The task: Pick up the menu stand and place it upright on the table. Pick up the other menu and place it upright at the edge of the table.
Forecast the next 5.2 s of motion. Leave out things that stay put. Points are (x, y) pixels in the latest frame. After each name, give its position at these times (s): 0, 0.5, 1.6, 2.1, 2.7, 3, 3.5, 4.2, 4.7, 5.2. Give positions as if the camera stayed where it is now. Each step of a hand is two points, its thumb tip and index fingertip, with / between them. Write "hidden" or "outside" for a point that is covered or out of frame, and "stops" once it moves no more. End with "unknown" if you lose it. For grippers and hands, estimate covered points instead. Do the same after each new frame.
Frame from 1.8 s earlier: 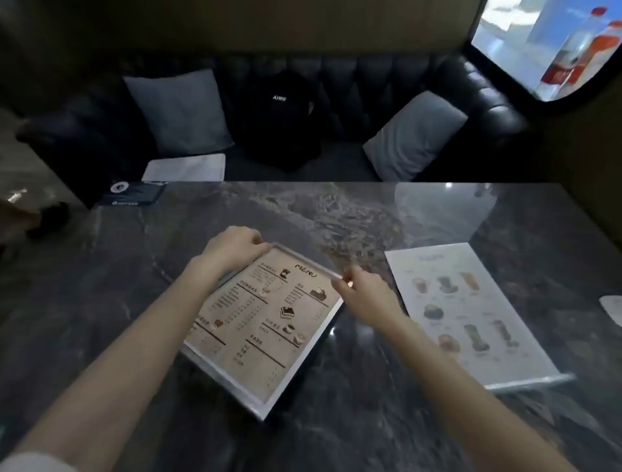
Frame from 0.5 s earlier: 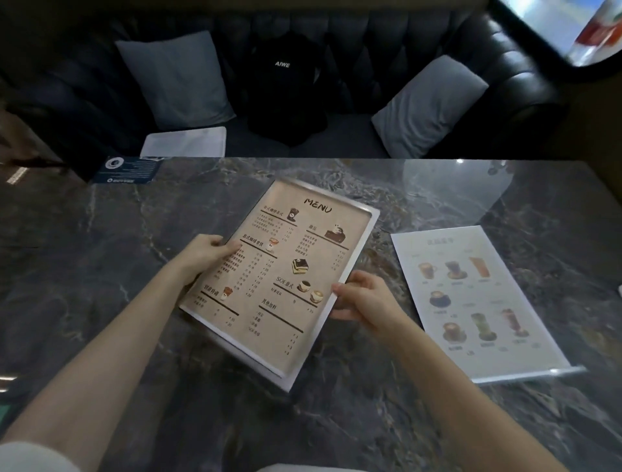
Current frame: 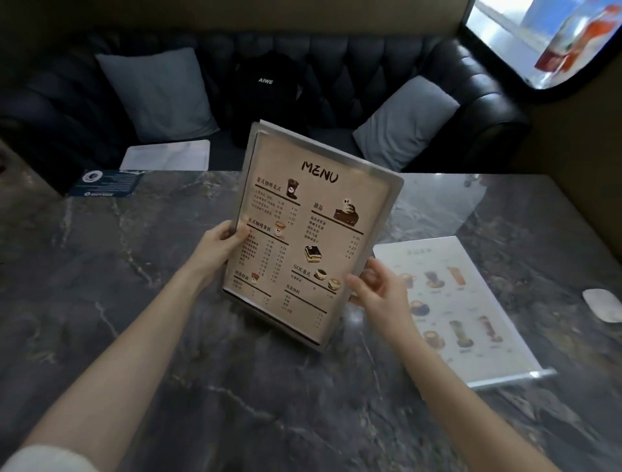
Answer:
brown metal-framed menu stand: (301, 238) (295, 247) (284, 259) (279, 253) stops
white acrylic drinks menu stand: (449, 308) (449, 308) (449, 308) (449, 308) (450, 310) (451, 310) (469, 293) (600, 264) outside outside
left hand: (249, 227)/(252, 232) (243, 241)/(249, 237) (238, 258)/(237, 249) (332, 263)/(328, 278) (431, 334)/(391, 309) (433, 336)/(396, 322) (437, 329)/(406, 311) (554, 265)/(529, 242) outside outside
right hand: (349, 278)/(346, 264) (342, 288)/(341, 278) (331, 302)/(332, 293) (424, 285)/(415, 281) (508, 348)/(507, 313) (505, 350)/(505, 333) (519, 348)/(530, 331) outside/(619, 331) outside outside

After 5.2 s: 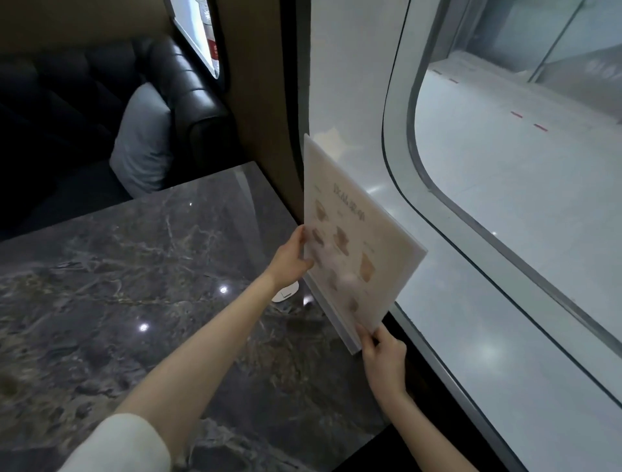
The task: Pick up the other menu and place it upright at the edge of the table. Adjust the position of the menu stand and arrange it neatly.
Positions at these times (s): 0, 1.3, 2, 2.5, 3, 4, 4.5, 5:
brown metal-framed menu stand: outside outside outside outside outside outside (71, 229) (208, 170)
left hand: (315, 259)/(308, 223) (207, 327)/(196, 319) outside outside outside outside (6, 212)/(58, 228) (168, 151)/(191, 163)
right hand: (360, 328)/(358, 327) (279, 341)/(294, 341) outside outside outside outside (124, 299)/(130, 274) (243, 226)/(247, 213)

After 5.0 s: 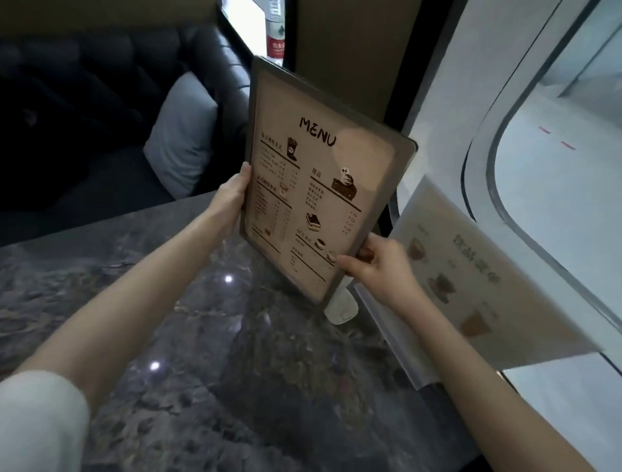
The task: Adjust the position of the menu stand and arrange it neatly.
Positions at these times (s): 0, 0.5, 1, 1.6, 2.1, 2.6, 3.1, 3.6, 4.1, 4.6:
brown metal-framed menu stand: (306, 193) (320, 190) (324, 193) (323, 200) (333, 215) (328, 204) (329, 201) (329, 199) (339, 194) (350, 189)
left hand: (252, 163)/(271, 176) (276, 166)/(286, 176) (283, 171)/(292, 180) (292, 197)/(289, 209) (311, 250)/(316, 257) (300, 249)/(311, 250) (307, 249)/(311, 251) (322, 253)/(310, 245) (332, 247)/(320, 240) (346, 239)/(332, 236)
right hand: (336, 255)/(337, 240) (331, 252)/(332, 237) (332, 254)/(333, 241) (337, 258)/(339, 249) (364, 164)/(356, 157) (364, 160)/(367, 169) (365, 161)/(368, 164) (366, 158)/(369, 165) (383, 152)/(384, 159) (394, 149)/(400, 152)

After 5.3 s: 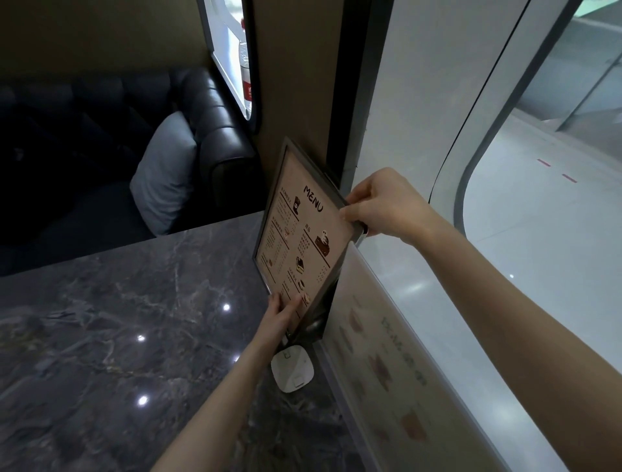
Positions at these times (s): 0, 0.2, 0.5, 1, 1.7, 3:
white acrylic drinks menu stand: (379, 378) (379, 378) (379, 378) (382, 377) (373, 366) (375, 355)
left hand: (300, 295)/(291, 288) (293, 303)/(293, 303) (298, 331)/(303, 339) (356, 424)/(344, 383) (338, 423)/(329, 379) (275, 354)/(278, 367)
right hand: (335, 208)/(343, 211) (334, 206)/(343, 216) (355, 217)/(368, 247) (373, 285)/(404, 317) (388, 269)/(415, 295) (323, 244)/(325, 215)

